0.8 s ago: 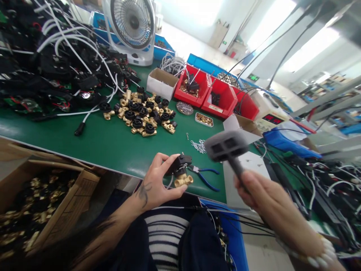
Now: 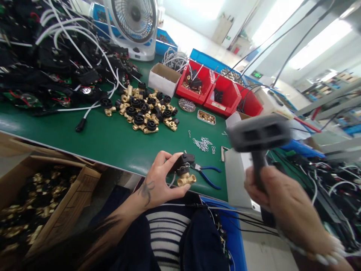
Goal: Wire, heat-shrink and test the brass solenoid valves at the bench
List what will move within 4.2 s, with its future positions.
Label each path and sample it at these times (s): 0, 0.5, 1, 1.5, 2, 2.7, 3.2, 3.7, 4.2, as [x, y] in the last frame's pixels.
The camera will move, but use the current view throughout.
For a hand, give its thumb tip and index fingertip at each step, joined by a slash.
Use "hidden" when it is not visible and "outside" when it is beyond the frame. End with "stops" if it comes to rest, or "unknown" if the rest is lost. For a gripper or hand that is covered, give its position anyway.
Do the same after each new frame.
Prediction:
brass valve with black actuator: [184, 168] [186, 169] [185, 170] [187, 169] [189, 169] [188, 172] [187, 178] [189, 169] [189, 168]
dark grey mallet: [259, 149] [262, 149] [216, 165] [263, 151] [216, 120] [202, 126] stops
left hand: [186, 184]/[184, 155] [187, 185]/[185, 156] [188, 185]/[186, 155] [189, 184]/[186, 155] [190, 185]/[188, 156] [191, 184]/[188, 155] [190, 187]/[191, 165] [189, 185]/[183, 164] [189, 184]/[184, 170]
right hand: [249, 166]/[245, 187] [254, 168]/[247, 189] [229, 180]/[239, 201] [243, 169]/[247, 197] [221, 133]/[227, 136] [196, 170]/[192, 169] [199, 173]/[190, 173] [208, 167]/[205, 160] [202, 177]/[205, 168]

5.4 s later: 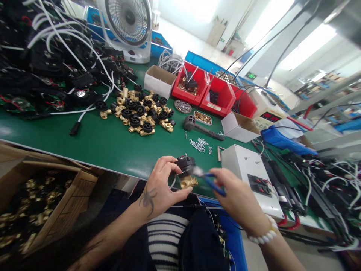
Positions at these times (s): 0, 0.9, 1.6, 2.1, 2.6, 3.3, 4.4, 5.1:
blue-handled cutting pliers: [208, 178] [271, 172] [241, 174] [202, 178] [201, 185] [204, 179] [209, 178] [209, 177]
right hand: [223, 177]/[218, 173] [229, 172]/[227, 169] [224, 174]/[220, 172] [218, 179]/[212, 175] [195, 185]/[184, 170] [216, 182]/[210, 176] [215, 178]/[210, 176] [215, 177]/[209, 174]

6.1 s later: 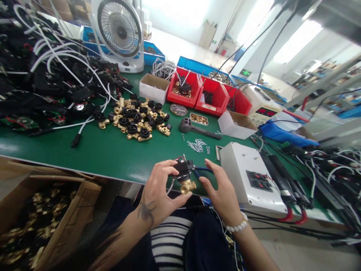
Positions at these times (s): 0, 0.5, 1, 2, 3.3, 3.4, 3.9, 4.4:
brass valve with black actuator: [184, 174] [194, 184] [201, 197] [202, 198] [205, 195] [206, 195] [197, 192] [194, 191]
blue-handled cutting pliers: [199, 172] [203, 172] [208, 172] stops
left hand: [186, 188]/[179, 175] [195, 180]/[191, 172] [202, 184]/[199, 178] [194, 183]/[193, 173] [206, 208]/[192, 167] [204, 203]/[193, 166] [190, 188]/[186, 167] [188, 184]/[182, 164]
right hand: [198, 176]/[203, 161] [212, 181]/[207, 162] [238, 151]/[238, 150] [240, 148]/[239, 149] [221, 213]/[211, 180] [219, 200]/[210, 176] [206, 196]/[206, 168] [201, 202]/[201, 167]

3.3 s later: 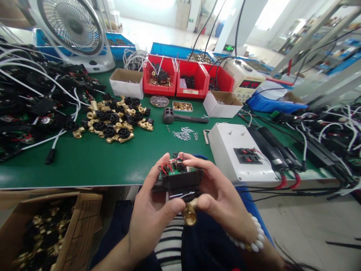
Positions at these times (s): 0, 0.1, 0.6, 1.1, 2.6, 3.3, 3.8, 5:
brass valve with black actuator: [180, 183] [181, 183] [174, 182] [173, 181] [178, 184] [177, 180] [180, 180] [178, 177]
left hand: [184, 196]/[168, 158] [178, 191]/[168, 156] [168, 180]/[164, 158] [166, 175]/[161, 156] [192, 198]/[171, 166] [169, 169]/[179, 165] [170, 172]/[175, 162] [164, 167]/[171, 161]
right hand: [193, 199]/[185, 166] [192, 186]/[183, 163] [182, 184]/[181, 155] [178, 191]/[177, 156] [232, 127]/[229, 133] [231, 127]/[229, 133] [230, 127]/[229, 133] [229, 130]/[229, 131]

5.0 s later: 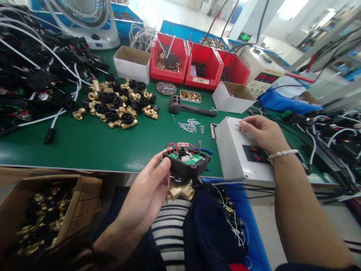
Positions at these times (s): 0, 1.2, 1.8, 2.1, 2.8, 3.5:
brass valve with black actuator: [186, 169] [166, 180] [188, 179] [187, 179] [188, 178] [190, 178]
left hand: [172, 157]/[178, 151] [172, 165]/[195, 169] [169, 159]/[199, 166] [169, 159]/[200, 167] [180, 163]/[186, 159] [181, 164]/[191, 158]
right hand: [240, 124]/[240, 125] [240, 117]/[239, 123] [242, 115]/[239, 123] [242, 115]/[239, 123] [262, 124]/[258, 121] [194, 219]/[193, 182]

